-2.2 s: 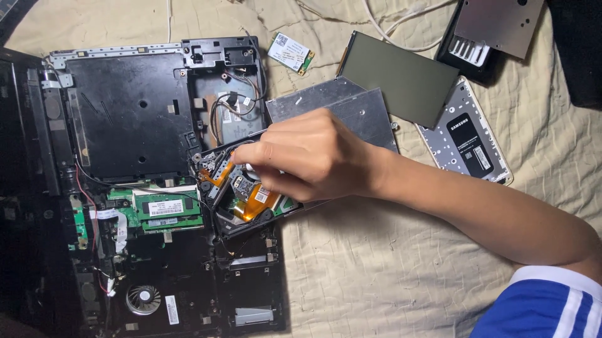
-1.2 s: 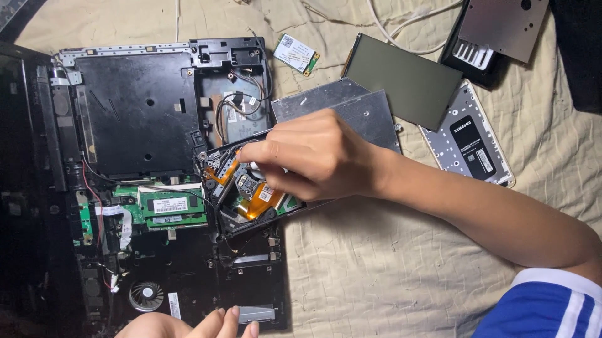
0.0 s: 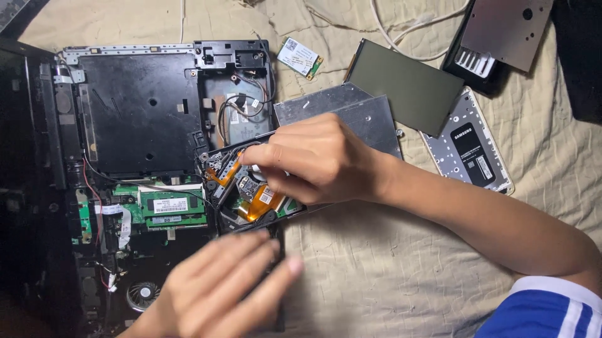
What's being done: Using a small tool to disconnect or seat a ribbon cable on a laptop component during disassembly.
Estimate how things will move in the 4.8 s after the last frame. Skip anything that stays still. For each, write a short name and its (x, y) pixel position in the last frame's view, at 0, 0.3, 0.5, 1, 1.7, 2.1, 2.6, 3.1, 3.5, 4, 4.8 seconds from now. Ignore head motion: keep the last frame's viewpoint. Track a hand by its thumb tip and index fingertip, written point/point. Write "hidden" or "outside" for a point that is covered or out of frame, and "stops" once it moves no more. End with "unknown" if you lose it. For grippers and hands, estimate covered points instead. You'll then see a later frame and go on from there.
narrow orange ribbon cable: (230, 174) (230, 169) (234, 159) (237, 154) (237, 155) (237, 156) (238, 155) (238, 156) (237, 155) (238, 155) (240, 151)
small thin silver tool: (256, 169) (254, 166) (253, 165) (254, 165) (254, 165) (254, 165) (254, 165) (253, 166) (253, 166) (253, 166) (278, 160)
left hand: (277, 299)/(297, 265) (252, 232)/(269, 205) (253, 219)/(260, 189) (252, 215)/(254, 181) (252, 216)/(251, 181) (253, 216)/(251, 182) (253, 215)/(252, 181) (254, 215)/(253, 179) (253, 217)/(252, 178) (253, 216)/(252, 178) (254, 216)/(261, 182)
right hand: (262, 160)/(246, 159) (261, 164)/(248, 158) (260, 170)/(245, 158) (261, 168)/(246, 158) (259, 169)/(245, 159) (262, 172)/(245, 159) (260, 172)/(246, 159) (259, 167)/(246, 158) (262, 172)/(245, 159) (259, 166)/(246, 159) (261, 174)/(242, 160)

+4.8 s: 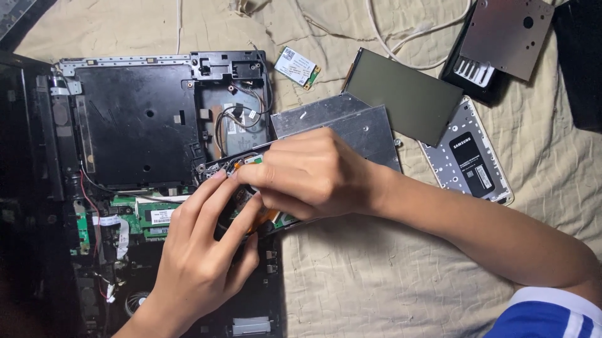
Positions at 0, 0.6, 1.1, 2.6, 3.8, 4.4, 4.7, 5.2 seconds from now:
small thin silver tool: (276, 178) (294, 173) hidden hidden (295, 182) stops
right hand: (258, 194)/(240, 178) (261, 194)/(236, 172) (253, 185)/(227, 173) (252, 190)/(235, 179) stops

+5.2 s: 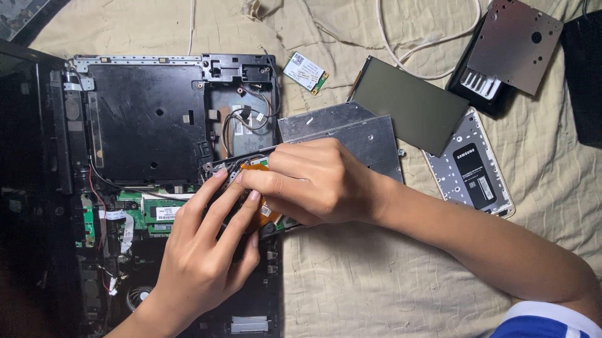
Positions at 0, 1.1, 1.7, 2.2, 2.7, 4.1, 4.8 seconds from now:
right hand: (263, 189)/(243, 175) (265, 191)/(243, 176) (266, 194)/(245, 175) (264, 192)/(245, 177) (265, 194)/(244, 176) (265, 194)/(243, 180) (264, 204)/(242, 179)

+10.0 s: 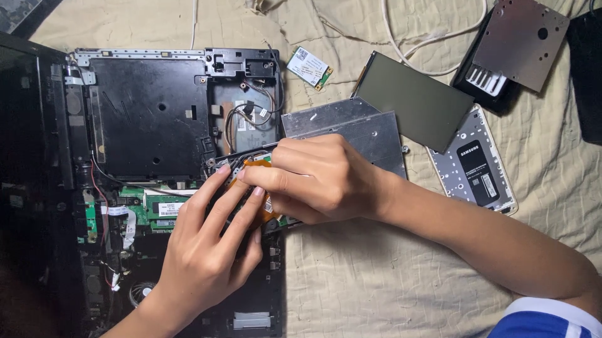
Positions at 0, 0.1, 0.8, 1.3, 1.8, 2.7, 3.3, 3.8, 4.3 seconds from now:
right hand: (270, 197)/(247, 173) (270, 197)/(247, 173) (269, 198)/(246, 173) (269, 200)/(245, 177) (268, 198)/(248, 174) (269, 200)/(233, 175) (269, 188)/(240, 170) (265, 180)/(248, 168) (271, 195)/(245, 170)

